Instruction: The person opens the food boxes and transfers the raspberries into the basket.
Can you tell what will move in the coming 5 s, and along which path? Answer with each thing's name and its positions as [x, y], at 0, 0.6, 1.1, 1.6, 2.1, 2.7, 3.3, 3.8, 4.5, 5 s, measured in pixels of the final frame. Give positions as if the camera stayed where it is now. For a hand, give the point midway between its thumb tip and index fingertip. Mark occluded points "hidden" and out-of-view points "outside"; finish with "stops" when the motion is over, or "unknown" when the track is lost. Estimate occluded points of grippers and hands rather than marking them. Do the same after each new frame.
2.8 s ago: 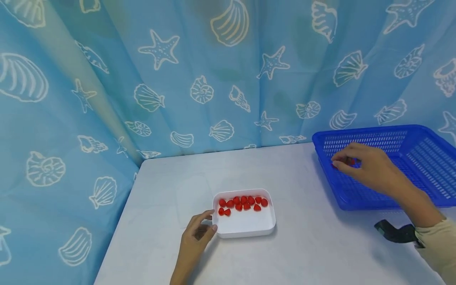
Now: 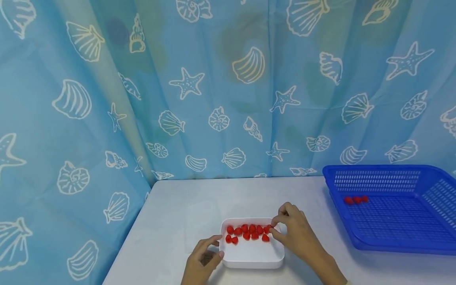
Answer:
red raspberry: [271, 229] [288, 220] [330, 202] [357, 190] [361, 179] [356, 190] [357, 201] [376, 219] stops
right hand: [273, 227] [294, 217] [335, 202] [359, 189] [362, 178] [355, 189] [355, 198] [357, 186] [333, 199] [289, 225]

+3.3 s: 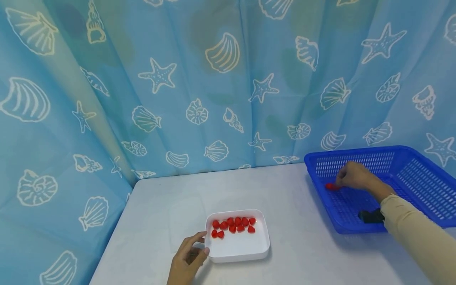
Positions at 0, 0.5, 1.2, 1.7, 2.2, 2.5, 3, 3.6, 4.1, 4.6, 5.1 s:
red raspberry: [337, 187] [354, 203] stops
red raspberry: [251, 230] [251, 230] [251, 230] [251, 230] [251, 230] [251, 230] [250, 226] [249, 227] [249, 223] [259, 207] [285, 191]
right hand: [335, 183] [336, 172] [313, 188] [272, 216] [256, 224] [254, 224] [253, 224] [252, 225] [251, 224] [263, 209] [289, 194]

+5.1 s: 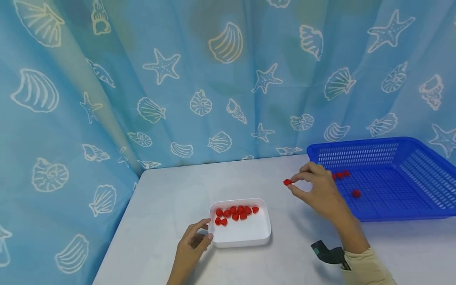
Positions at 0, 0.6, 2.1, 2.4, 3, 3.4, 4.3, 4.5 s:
red raspberry: [287, 182] [345, 170] [340, 167] [339, 172] [336, 179] [338, 182] stops
right hand: [291, 184] [348, 172] [341, 169] [340, 173] [339, 179] [340, 182] [299, 185] [277, 200]

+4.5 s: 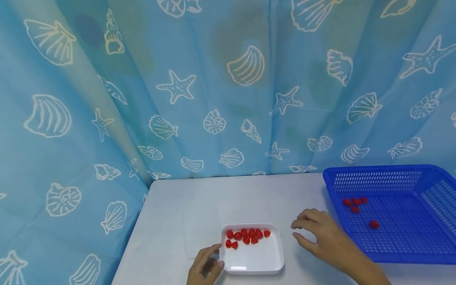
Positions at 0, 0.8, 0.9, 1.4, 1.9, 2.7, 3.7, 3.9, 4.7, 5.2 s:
red raspberry: [259, 234] [259, 234] [259, 234] [259, 233] [267, 234] [314, 213] [359, 207] [360, 210] [357, 220] [358, 222]
right hand: [293, 231] [262, 232] [262, 232] [263, 231] [271, 233] [317, 216] [362, 208] [361, 210] [358, 219] [359, 215]

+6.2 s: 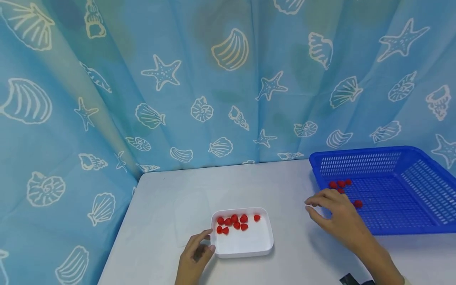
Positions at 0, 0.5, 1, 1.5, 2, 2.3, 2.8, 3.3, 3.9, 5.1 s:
red raspberry: [244, 219] [244, 219] [244, 219] [244, 219] [244, 219] [244, 219] [242, 219] [244, 219] [248, 215] [324, 175]
right hand: [307, 206] [279, 215] [264, 218] [253, 219] [249, 218] [248, 216] [248, 214] [249, 217] [254, 214] [327, 177]

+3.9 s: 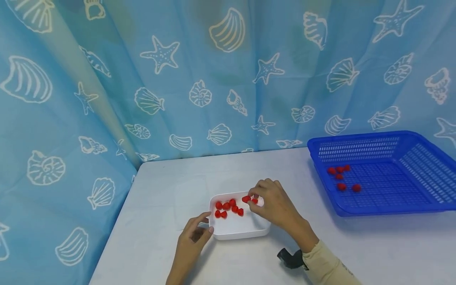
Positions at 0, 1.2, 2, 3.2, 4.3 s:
red raspberry: [247, 199] [321, 158] [346, 147] [351, 172] hidden
right hand: [252, 198] [325, 160] [347, 148] [351, 168] [311, 164]

